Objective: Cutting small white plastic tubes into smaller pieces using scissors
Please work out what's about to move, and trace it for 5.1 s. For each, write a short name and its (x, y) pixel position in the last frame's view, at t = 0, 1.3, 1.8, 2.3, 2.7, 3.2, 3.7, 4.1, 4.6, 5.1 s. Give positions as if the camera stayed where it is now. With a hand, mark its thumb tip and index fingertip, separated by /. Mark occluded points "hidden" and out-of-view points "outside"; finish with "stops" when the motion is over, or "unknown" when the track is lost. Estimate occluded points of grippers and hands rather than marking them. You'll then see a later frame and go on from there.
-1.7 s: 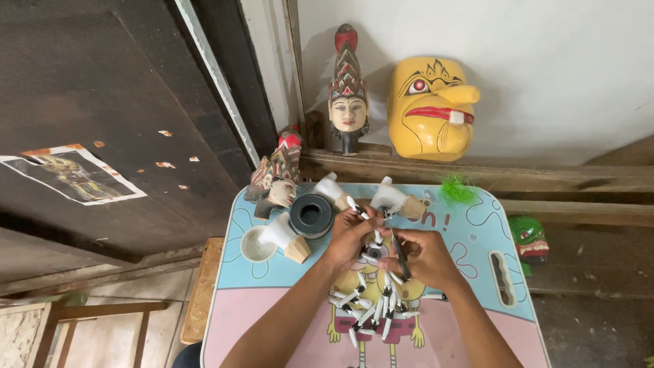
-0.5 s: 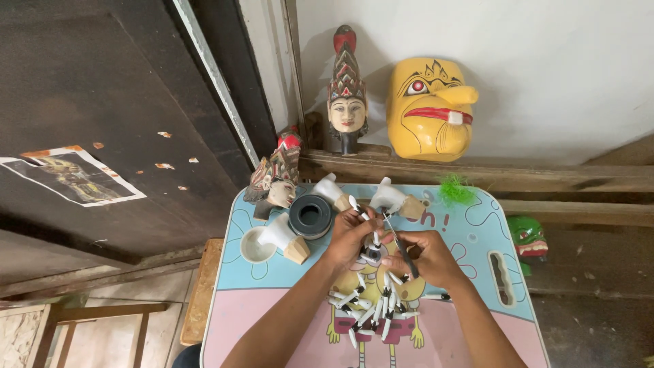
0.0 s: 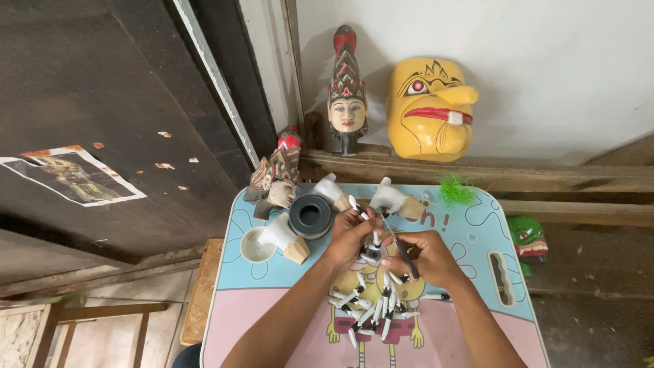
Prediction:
right hand: (384, 266)/(383, 247) (381, 263)/(380, 242) (381, 263)/(381, 242) (382, 262)/(380, 241) (385, 262)/(384, 245) (381, 261)/(379, 244) (382, 261)/(380, 245) (385, 257)/(380, 246) (386, 257)/(380, 244) (399, 246)/(382, 242)

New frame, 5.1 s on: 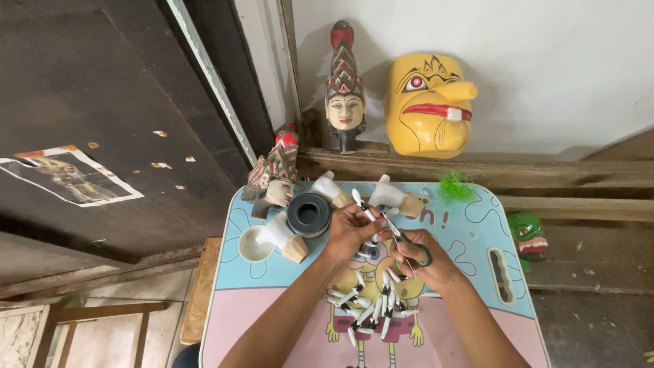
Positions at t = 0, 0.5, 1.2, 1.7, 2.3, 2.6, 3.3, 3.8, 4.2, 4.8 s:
black-handled scissors: (402, 239) (416, 233) (418, 230) (446, 211) (400, 229) (397, 227) (431, 232) (439, 236) stops
left hand: (385, 222)/(376, 215) (388, 225)/(382, 218) (394, 228)/(388, 218) (387, 218)/(383, 209) (404, 261)/(378, 229) (400, 251)/(373, 225) (367, 208)/(379, 214) (372, 212)/(376, 220) (375, 212)/(375, 224) (371, 204)/(386, 211)
right hand: (397, 244)/(381, 240) (392, 243)/(386, 230) (395, 229)/(402, 218) (435, 215)/(449, 201) (384, 233)/(398, 218) (389, 246)/(392, 212) (451, 240)/(436, 219) (452, 231)/(435, 220) (394, 241)/(388, 215) (433, 231)/(423, 215)

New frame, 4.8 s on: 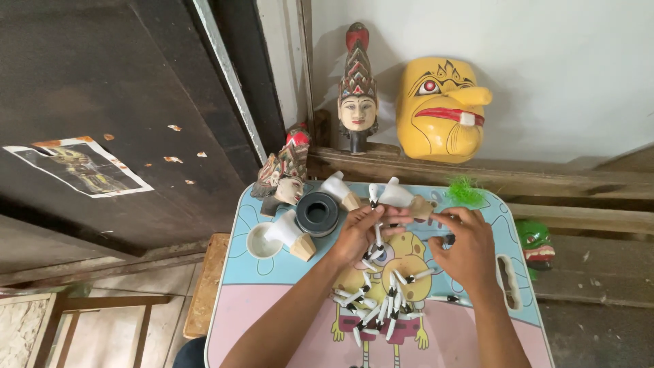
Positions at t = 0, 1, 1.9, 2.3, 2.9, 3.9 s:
jointed white tube chain with black ties: (377, 227) (422, 216) (420, 222) (417, 224) (401, 235) (400, 236)
jointed white tube chain with black ties: hidden hidden (390, 226) (384, 226) (388, 232) (386, 240)
left hand: (382, 206)/(397, 213) (393, 223)/(390, 219) (394, 217)/(391, 209) (387, 216)/(384, 204) (393, 224)/(391, 211) (397, 230)/(392, 208)
right hand: (442, 235)/(433, 219) (424, 224)/(425, 216) (422, 226)/(422, 219) (419, 227)/(419, 218) (398, 239)/(397, 232) (391, 240)/(398, 234)

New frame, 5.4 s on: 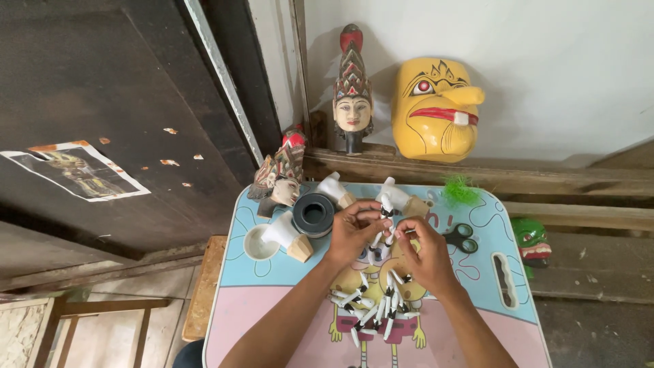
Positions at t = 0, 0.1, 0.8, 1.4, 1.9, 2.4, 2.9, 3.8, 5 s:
jointed white tube chain with black ties: (390, 231) (391, 231) (393, 234) (397, 231) (413, 222) (429, 216) (432, 225) (425, 222) (421, 222)
left hand: (392, 223)/(383, 206) (393, 225)/(384, 207) (396, 227)/(386, 211) (396, 226)/(388, 219) (395, 228)/(386, 212) (392, 229)/(385, 218) (391, 227)/(383, 224) (390, 227)/(386, 226) (399, 231)/(399, 227)
right hand: (400, 233)/(398, 232) (399, 234)/(398, 232) (398, 232)/(402, 234) (399, 228)/(394, 226) (421, 226)/(417, 215) (434, 219)/(434, 212) (439, 225)/(435, 221) (432, 223)/(428, 218) (437, 241)/(430, 242)

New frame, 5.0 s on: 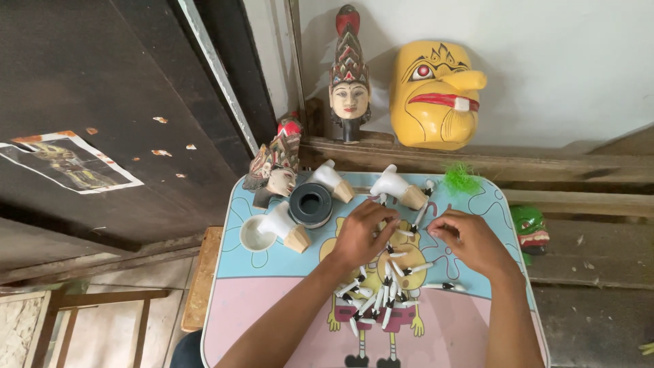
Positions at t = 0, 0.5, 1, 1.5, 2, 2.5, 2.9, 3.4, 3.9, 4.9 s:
left hand: (398, 221)/(398, 217) (396, 222)/(399, 217) (398, 224)/(400, 219) (397, 225)/(401, 220) (408, 240)/(410, 224) (401, 228)/(402, 224) (395, 219)/(394, 216) (394, 218)/(394, 215) (386, 216)/(389, 213) (372, 208)/(380, 199)
right hand: (437, 230)/(430, 231) (431, 245)/(429, 235) (424, 239)/(420, 237) (428, 248)/(426, 233) (413, 229)/(407, 228) (430, 214)/(429, 210) (429, 216)/(428, 215) (478, 205)/(463, 205) (421, 219)/(415, 214) (378, 231)/(375, 229)

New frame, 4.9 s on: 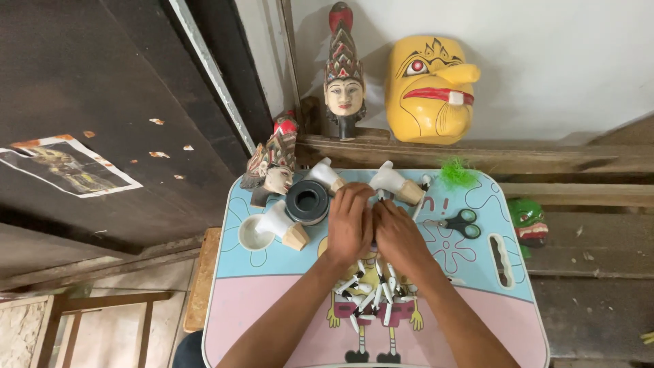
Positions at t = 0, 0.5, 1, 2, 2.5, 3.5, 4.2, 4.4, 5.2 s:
black-handled scissors: (456, 223) (456, 223) (456, 223) (456, 223) (456, 223) (456, 223) (453, 229) (456, 229) (385, 238)
black thread spool: (308, 201) (308, 201) (307, 202) (328, 209) stops
left hand: (369, 204)/(376, 196) (357, 200)/(365, 194) (363, 223)/(359, 221) (364, 214)/(362, 218) (354, 213)/(358, 212) (362, 206)/(361, 208) (363, 206)/(360, 208) (358, 206)/(360, 209) (364, 205)/(362, 205)
right hand: (376, 228)/(372, 225) (369, 232)/(370, 231) (377, 225)/(372, 221) (427, 210)/(431, 208) (441, 205)/(446, 202) (460, 201)/(452, 194) (467, 238)/(452, 218) (474, 242)/(451, 220) (391, 251)/(383, 202)

